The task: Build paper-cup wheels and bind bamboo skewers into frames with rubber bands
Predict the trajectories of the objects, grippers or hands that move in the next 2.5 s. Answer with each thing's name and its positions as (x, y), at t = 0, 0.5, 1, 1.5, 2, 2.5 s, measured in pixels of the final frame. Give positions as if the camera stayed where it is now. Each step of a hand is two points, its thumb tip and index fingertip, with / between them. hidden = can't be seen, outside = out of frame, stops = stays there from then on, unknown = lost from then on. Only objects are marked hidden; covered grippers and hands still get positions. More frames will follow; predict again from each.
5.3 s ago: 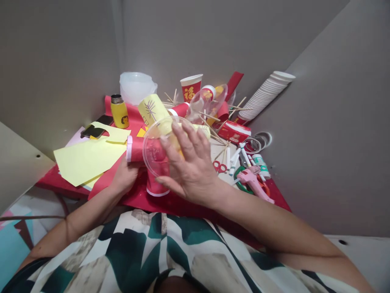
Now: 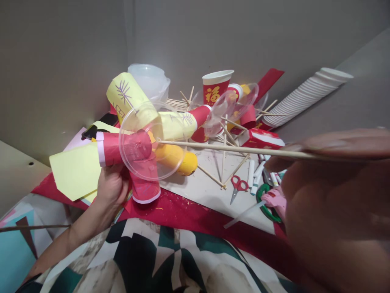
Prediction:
long bamboo skewer: hidden (271, 144) (273, 151) (277, 160) (279, 161) (274, 171)
left hand: (130, 154)/(123, 153) (129, 156)/(124, 155) (134, 157)/(127, 149) (129, 155)/(129, 156) stops

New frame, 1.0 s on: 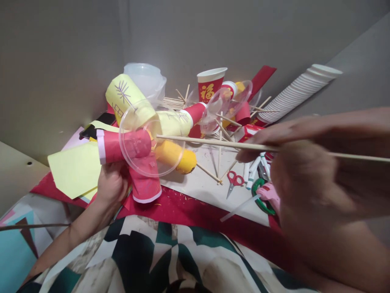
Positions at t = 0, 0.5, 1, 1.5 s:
long bamboo skewer: (259, 143) (261, 150) (263, 151) (258, 160)

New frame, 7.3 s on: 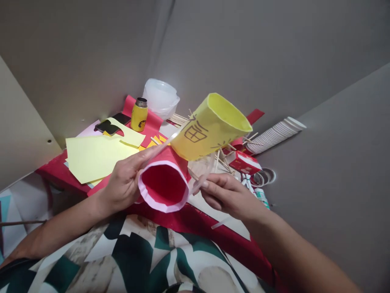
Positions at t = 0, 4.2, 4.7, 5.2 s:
red and yellow paper-cup wheel with clear lids: (182, 155) (226, 105) (239, 106) (284, 120)
long bamboo skewer: hidden (230, 110) (256, 127) (265, 141)
right hand: (199, 180)/(193, 195) (250, 130)/(235, 142) (262, 129)/(245, 139) (266, 146)/(253, 161)

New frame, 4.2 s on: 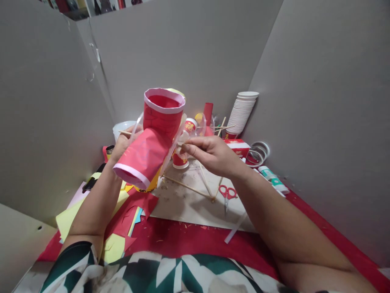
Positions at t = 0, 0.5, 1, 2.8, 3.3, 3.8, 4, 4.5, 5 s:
red and yellow paper-cup wheel with clear lids: (155, 138) (165, 134) (159, 155) (167, 128) (156, 135) (162, 133) (177, 129) (172, 131) (167, 137)
long bamboo skewer: (160, 140) (188, 141) (192, 154) (177, 136) (173, 136) (176, 137) (177, 137) (172, 127) (163, 139)
right hand: (180, 148)/(182, 159) (189, 143)/(189, 152) (192, 159)/(196, 172) (201, 140)/(196, 153) (203, 138)/(204, 150) (207, 135)/(208, 149) (202, 141)/(203, 146) (209, 132)/(210, 153) (198, 146)/(200, 158)

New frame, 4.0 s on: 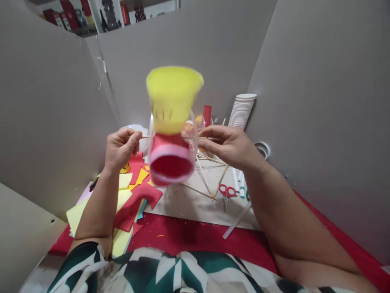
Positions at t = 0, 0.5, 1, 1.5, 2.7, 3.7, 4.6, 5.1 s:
red and yellow paper-cup wheel with clear lids: (172, 130) (168, 132) (164, 137) (166, 140) (188, 103) (188, 105) (163, 130) (173, 135)
long bamboo skewer: (172, 138) (168, 129) (161, 139) (162, 141) (180, 115) (174, 108) (164, 137) (170, 141)
left hand: (143, 133)/(141, 143) (139, 133)/(138, 125) unknown
right hand: (194, 140)/(197, 145) (199, 132)/(203, 151) (189, 144)/(194, 156) (190, 146)/(195, 157) (205, 130)/(205, 143) (201, 130)/(196, 137) (193, 134)/(201, 149) (196, 132)/(202, 155)

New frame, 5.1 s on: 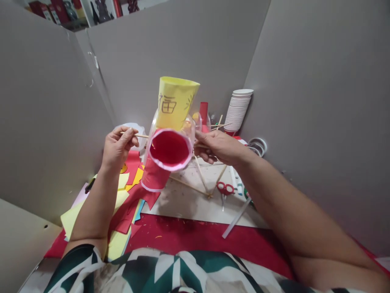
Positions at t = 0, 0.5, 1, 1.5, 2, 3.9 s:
red and yellow paper-cup wheel with clear lids: (169, 134) (163, 130) (159, 131) (163, 122) (174, 131) hidden
long bamboo skewer: (166, 140) (167, 133) (159, 134) (165, 131) (170, 134) hidden
right hand: (193, 131)/(199, 154) (197, 129)/(211, 143) (189, 126)/(202, 146) (194, 130)/(202, 129) (194, 126)/(201, 138) unknown

